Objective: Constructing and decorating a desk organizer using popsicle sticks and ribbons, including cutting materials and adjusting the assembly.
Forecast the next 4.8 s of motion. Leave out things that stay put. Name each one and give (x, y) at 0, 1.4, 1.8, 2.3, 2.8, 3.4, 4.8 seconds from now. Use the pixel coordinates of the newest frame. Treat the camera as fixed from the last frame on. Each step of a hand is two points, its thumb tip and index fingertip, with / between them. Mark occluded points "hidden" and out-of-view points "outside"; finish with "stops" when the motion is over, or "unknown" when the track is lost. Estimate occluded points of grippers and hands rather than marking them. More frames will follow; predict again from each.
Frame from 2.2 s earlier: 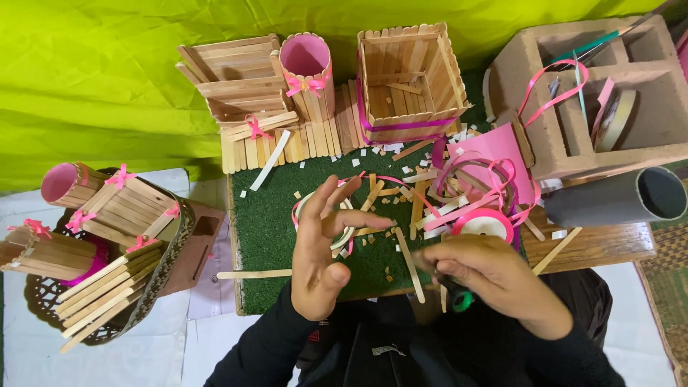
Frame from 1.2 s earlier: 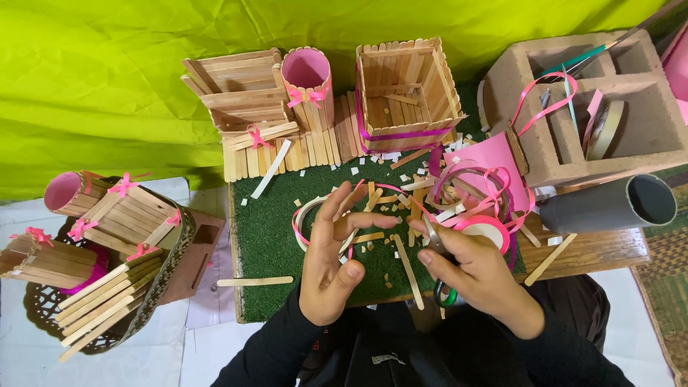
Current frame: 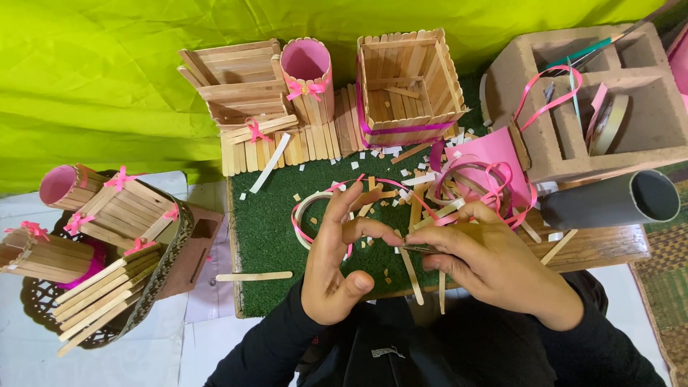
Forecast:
green-handled scissors: (428, 248) hidden hidden (432, 243) (423, 246) (385, 260) hidden
small piece of clear tape: (403, 245) (402, 231) (403, 231) (414, 229) (413, 196) (417, 227) (395, 232)
left hand: (371, 278)/(358, 184) (373, 283)/(336, 183) (377, 284)/(335, 183) (386, 263)/(353, 191) (424, 269)/(425, 250) (385, 235)/(394, 218) (392, 238)/(406, 214)
right hand: (428, 268)/(414, 239) (445, 248)/(413, 227) (442, 249)/(414, 229) (431, 258)/(419, 230) (426, 261)/(425, 199) (440, 251)/(430, 236) (430, 260)/(408, 237)

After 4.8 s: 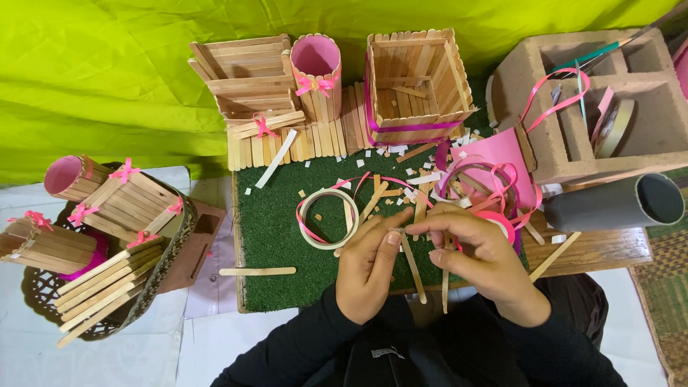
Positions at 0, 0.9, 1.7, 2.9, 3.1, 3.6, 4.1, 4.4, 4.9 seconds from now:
green-handled scissors: hidden (386, 242) (388, 240) (336, 178) (341, 217) (337, 224) stops
small piece of clear tape: (399, 230) hidden (425, 251) (365, 63) (363, 60) (360, 69) (357, 78) (359, 78) hidden
left hand: (397, 236)/(411, 213) (383, 236)/(379, 189) (417, 257)/(397, 196) (334, 176)/(329, 140) (340, 179)/(340, 155) (365, 128)/(357, 105) (369, 112)/(367, 104) (367, 108)/(363, 99) (370, 102)/(365, 101)
right hand: (433, 260)/(412, 235) (398, 277)/(410, 232) (429, 247)/(438, 248) (378, 62)/(376, 53) (372, 66)/(366, 54) (376, 70)/(380, 61) (360, 56)/(364, 43) (360, 55)/(362, 45) (371, 66)/(372, 58)

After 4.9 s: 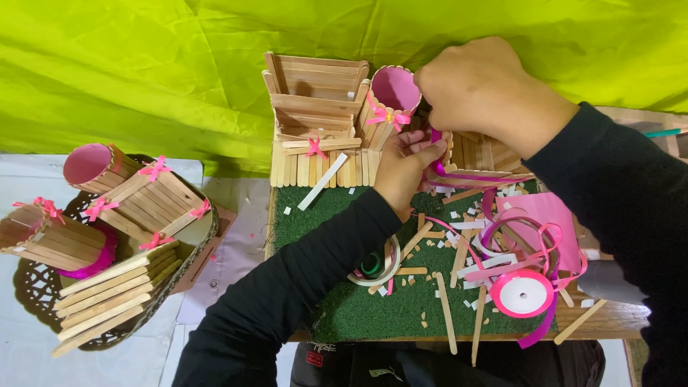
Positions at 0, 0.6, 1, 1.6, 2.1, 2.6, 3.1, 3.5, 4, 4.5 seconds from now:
left hand: (435, 144)/(423, 137) (429, 145)/(425, 136) (427, 142)/(437, 135) (424, 137)/(445, 136) (427, 136)/(446, 139) (430, 137)/(445, 138) (428, 138)/(436, 138) (431, 137)/(438, 134) (429, 135)/(426, 147) (428, 135)/(426, 145)
right hand: (451, 111)/(451, 102) (451, 112)/(459, 103) (449, 112)/(457, 106) (445, 122)/(450, 106) (439, 121)/(443, 91) (440, 107)/(437, 74) (439, 99)/(439, 73) (439, 109)/(439, 75) (441, 105)/(440, 76) (441, 102)/(445, 77)

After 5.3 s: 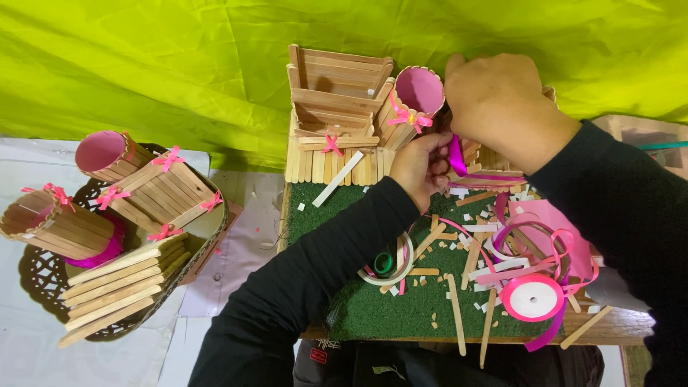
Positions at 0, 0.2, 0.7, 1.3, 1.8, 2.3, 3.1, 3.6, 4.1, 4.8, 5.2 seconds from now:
left hand: (444, 135)/(439, 148) (443, 134)/(438, 148) (442, 134)/(438, 147) (443, 134)/(438, 148) (442, 134)/(437, 148) (446, 136)/(441, 149) (445, 134)/(441, 147) (445, 130)/(442, 149) (443, 132)/(441, 148) (433, 126)/(447, 140) (433, 125)/(446, 140)
right hand: (463, 111)/(474, 84) (463, 111)/(476, 83) (471, 105)/(478, 84) (467, 110)/(476, 87) (468, 112)/(476, 88) (451, 127)/(478, 87) (479, 122)/(499, 66) (481, 125)/(491, 70) (475, 127)/(488, 75) (471, 131)/(484, 77) (472, 125)/(485, 77)

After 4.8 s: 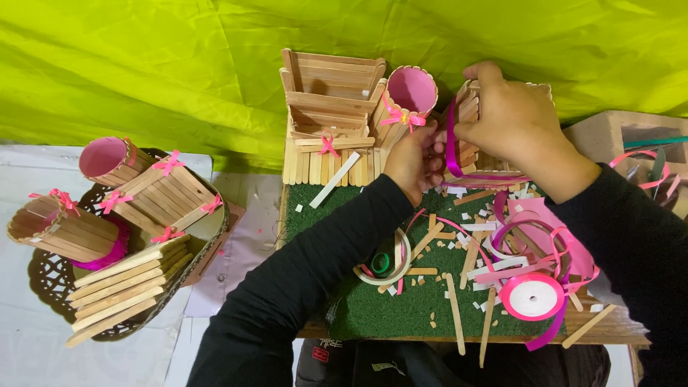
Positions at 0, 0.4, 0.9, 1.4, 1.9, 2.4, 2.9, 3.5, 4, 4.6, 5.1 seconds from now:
left hand: (429, 123)/(443, 137) (429, 123)/(442, 137) (429, 122)/(442, 138) (429, 126)/(440, 137) (433, 124)/(442, 138) (433, 123)/(443, 137) (447, 132)/(453, 134) (452, 129)/(447, 145) (460, 132)/(444, 142) (452, 133)/(451, 135) (468, 179)/(438, 131)
right hand: (466, 127)/(477, 72) (467, 121)/(478, 72) (466, 123)/(478, 75) (467, 123)/(479, 76) (466, 123)/(481, 76) (469, 127)/(483, 79) (470, 120)/(480, 76) (472, 125)/(474, 77) (464, 125)/(467, 80) (453, 118)/(468, 81) (457, 128)/(479, 77)

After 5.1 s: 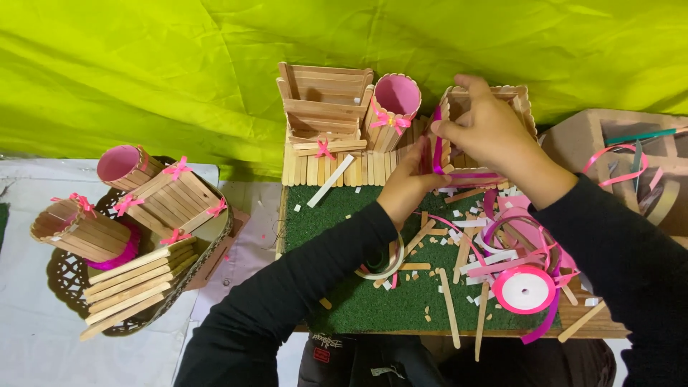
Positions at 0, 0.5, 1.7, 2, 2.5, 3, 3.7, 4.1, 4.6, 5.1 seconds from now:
square popsicle-stick box with purple ribbon: (485, 135) (482, 133) (484, 127) (483, 125) (481, 126) (494, 143) (494, 143) (483, 121) (473, 120) (473, 120)
left hand: (452, 176)/(426, 135) (448, 180)/(419, 133) (444, 87)/(445, 71) (442, 90)/(447, 77) (452, 93)/(445, 79) (442, 155)/(443, 153) (389, 321)/(384, 312) (470, 72)/(450, 63) (445, 74)/(442, 75) (447, 79)/(441, 80)
right hand: (440, 130)/(459, 83) (439, 127)/(471, 75) (538, 117)/(542, 108) (535, 113)/(541, 104) (520, 106)/(544, 99) (620, 197)/(673, 168) (540, 358)/(553, 360) (538, 83)/(570, 92) (540, 90)/(544, 89) (533, 88)/(549, 86)

